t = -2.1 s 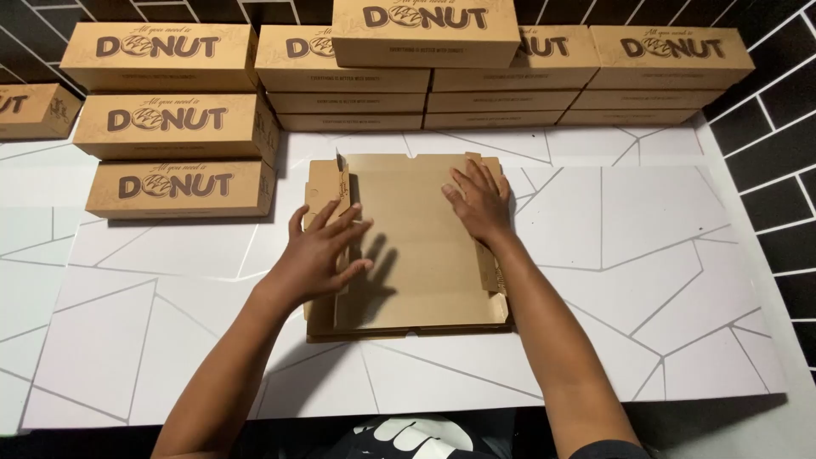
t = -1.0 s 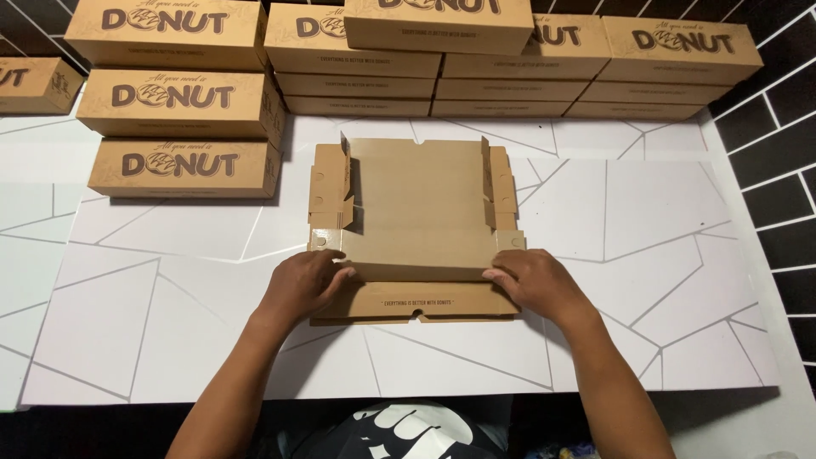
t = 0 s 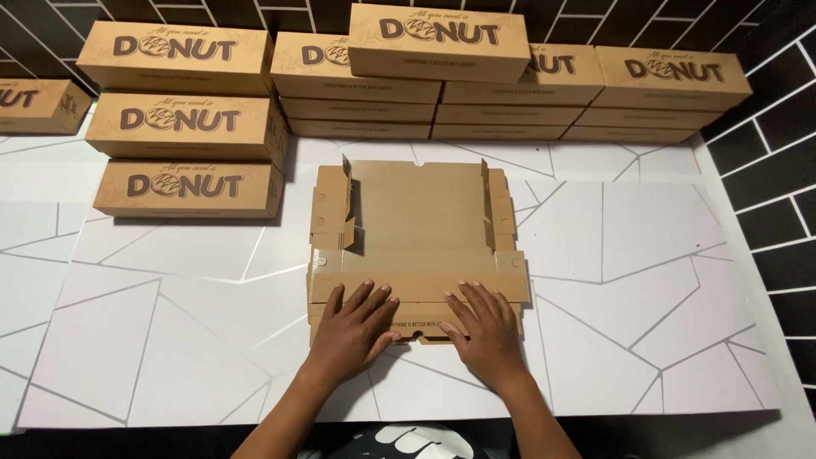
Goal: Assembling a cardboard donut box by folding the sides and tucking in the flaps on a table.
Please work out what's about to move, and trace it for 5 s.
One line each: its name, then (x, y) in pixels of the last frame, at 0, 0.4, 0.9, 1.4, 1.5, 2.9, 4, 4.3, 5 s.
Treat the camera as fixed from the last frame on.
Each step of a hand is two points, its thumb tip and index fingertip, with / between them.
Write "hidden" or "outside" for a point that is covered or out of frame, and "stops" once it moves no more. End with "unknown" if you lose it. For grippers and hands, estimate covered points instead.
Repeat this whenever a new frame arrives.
left hand: (398, 333)/(395, 300) (428, 345)/(421, 298) (413, 332)/(407, 299) (348, 308)/(351, 292) (343, 308)/(337, 283) (318, 302)/(330, 262) (323, 285)/(310, 257) (330, 284)/(324, 263) (328, 283)/(328, 268)
right hand: (445, 327)/(447, 296) (430, 328)/(427, 296) (422, 326)/(424, 294) (481, 317)/(475, 301) (491, 312)/(489, 291) (413, 311)/(422, 309) (371, 311)/(352, 291) (357, 311)/(346, 287) (359, 300)/(344, 284)

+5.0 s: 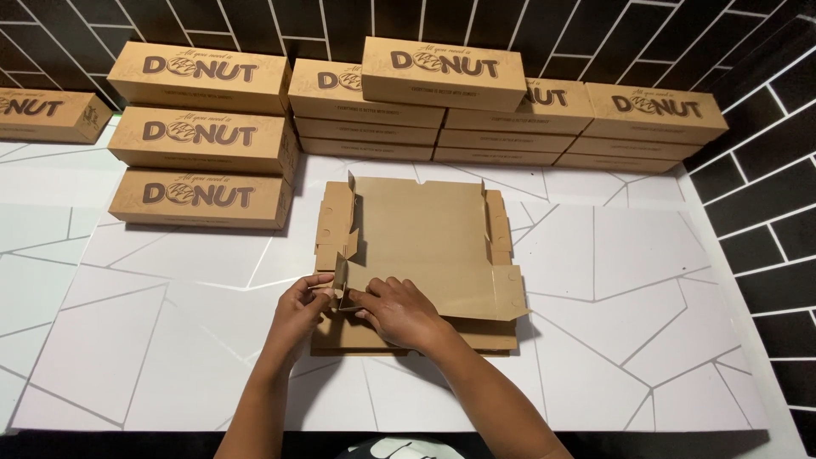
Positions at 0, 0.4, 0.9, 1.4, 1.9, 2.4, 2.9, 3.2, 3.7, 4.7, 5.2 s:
left hand: (332, 294)/(332, 280) (329, 295)/(326, 281) (332, 296)/(327, 284) (332, 295)/(324, 283) (333, 293)/(329, 279) (338, 295)/(329, 283) (345, 295)/(339, 287) (345, 292)/(333, 278) (338, 289)/(332, 265) stops
right hand: (362, 312)/(347, 296) (362, 312)/(347, 296) (362, 313)/(345, 290) (363, 317)/(344, 298) (361, 316)/(344, 294) (365, 312)/(349, 296) (362, 309)/(351, 298) (362, 311)/(363, 309) (400, 293)/(399, 301) (375, 253)/(367, 247) (358, 228)/(354, 229)

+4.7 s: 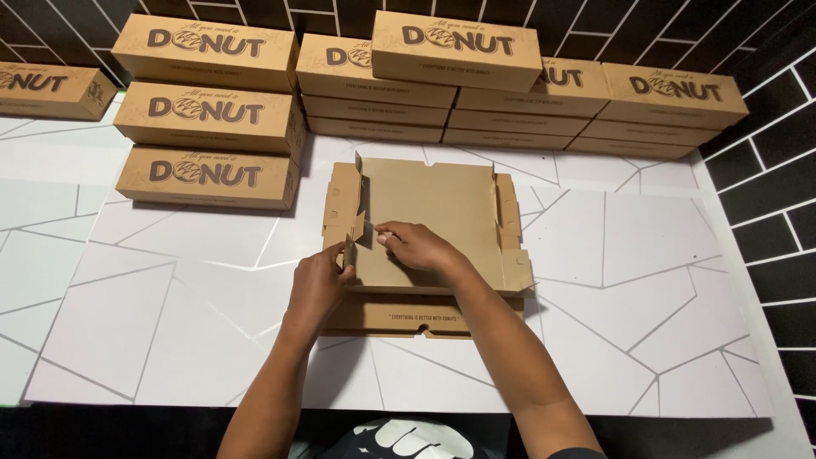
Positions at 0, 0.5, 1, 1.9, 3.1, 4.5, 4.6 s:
left hand: (350, 268)/(343, 245) (349, 268)/(344, 245) (352, 264)/(346, 249) (354, 251)/(350, 250) (356, 246)/(357, 247) (355, 241)/(352, 237) (357, 240)/(353, 236)
right hand: (384, 236)/(376, 230) (366, 211)/(362, 211) (363, 236)/(372, 224) (368, 237)/(366, 226) (366, 257)/(372, 252) (364, 251)/(368, 248) (366, 246)/(369, 237)

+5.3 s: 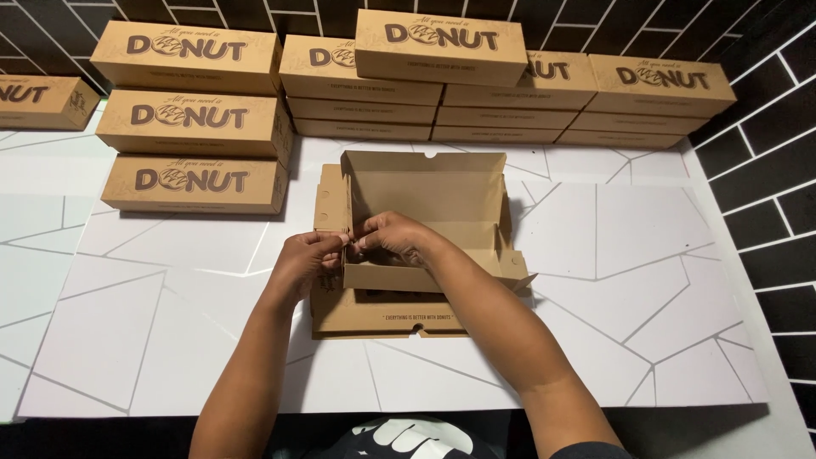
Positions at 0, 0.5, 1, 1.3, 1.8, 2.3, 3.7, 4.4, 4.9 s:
brown cardboard donut box: (427, 222) (431, 225) (430, 226) (419, 236) (422, 249) (418, 244) (410, 255) (407, 246) (403, 216)
left hand: (349, 244)/(343, 241) (357, 240)/(347, 239) (350, 239)/(340, 221) (335, 249)/(330, 228) (337, 243)/(337, 233) (332, 246)/(330, 257) (407, 289)/(403, 282) (413, 290)/(414, 266) (424, 258)/(431, 241)
right hand: (358, 246)/(352, 239) (364, 246)/(359, 236) (375, 242)/(365, 241) (423, 255)/(424, 241) (422, 282)/(433, 273) (405, 288)/(406, 274) (458, 296)/(480, 313) (494, 247)/(497, 245) (484, 216)/(470, 191)

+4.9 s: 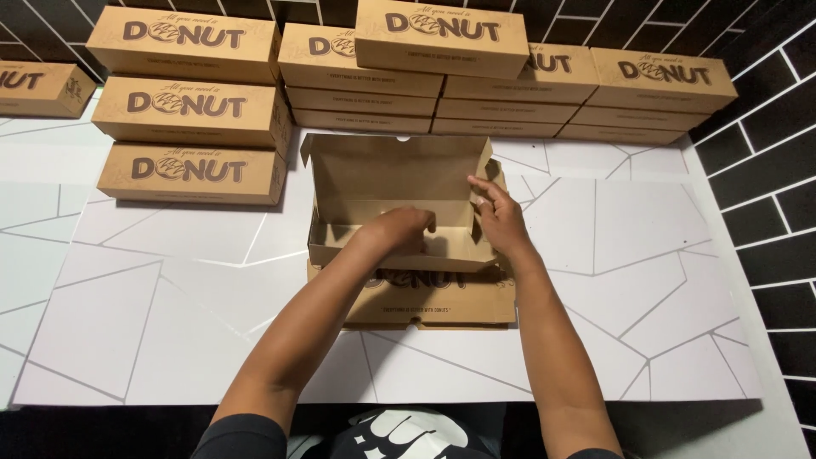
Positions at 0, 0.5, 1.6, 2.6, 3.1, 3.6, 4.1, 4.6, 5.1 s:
left hand: (421, 247)/(428, 231) (431, 230)/(462, 199) (471, 213)/(467, 219) (464, 220)/(464, 228) (471, 223)/(475, 226) (474, 233)/(480, 227) (468, 226)/(473, 220) (467, 217)/(470, 216) (466, 216)/(468, 216)
right hand: (482, 205)/(467, 180) (498, 229)/(502, 219) (488, 226)/(486, 225) (483, 219)/(484, 220) (483, 222)/(488, 224) (481, 228)/(489, 228) stops

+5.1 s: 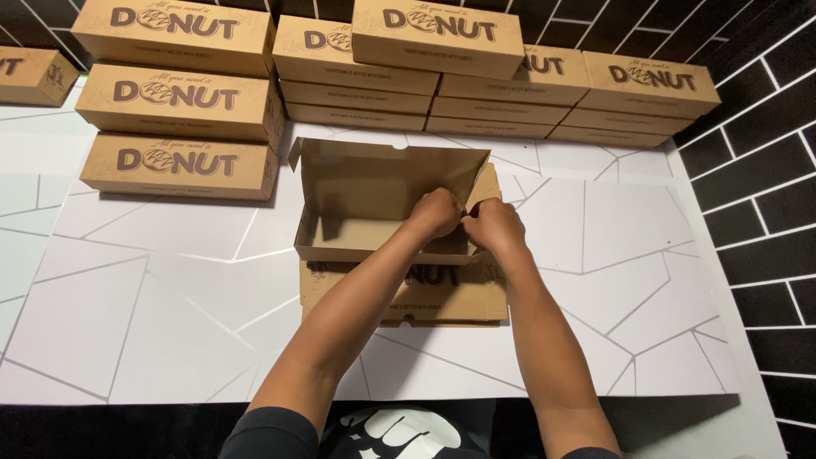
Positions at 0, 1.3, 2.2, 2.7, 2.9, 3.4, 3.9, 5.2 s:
brown cardboard donut box: (390, 204) (390, 235) (394, 235) (392, 225) (392, 219) (392, 224) (393, 234) (391, 222)
left hand: (458, 214)/(460, 214) (427, 227)/(446, 221) (448, 243)/(455, 239) (440, 235)/(462, 236) (440, 234)/(464, 235) (447, 249)/(458, 240) (463, 256)/(455, 237) (460, 255)/(459, 219)
right hand: (469, 223)/(475, 227) (485, 262)/(481, 260) (476, 272)/(477, 262) (467, 262)/(476, 246) (466, 262)/(473, 246) (469, 261)/(475, 241) (477, 257)/(473, 248) (472, 234)/(482, 227)

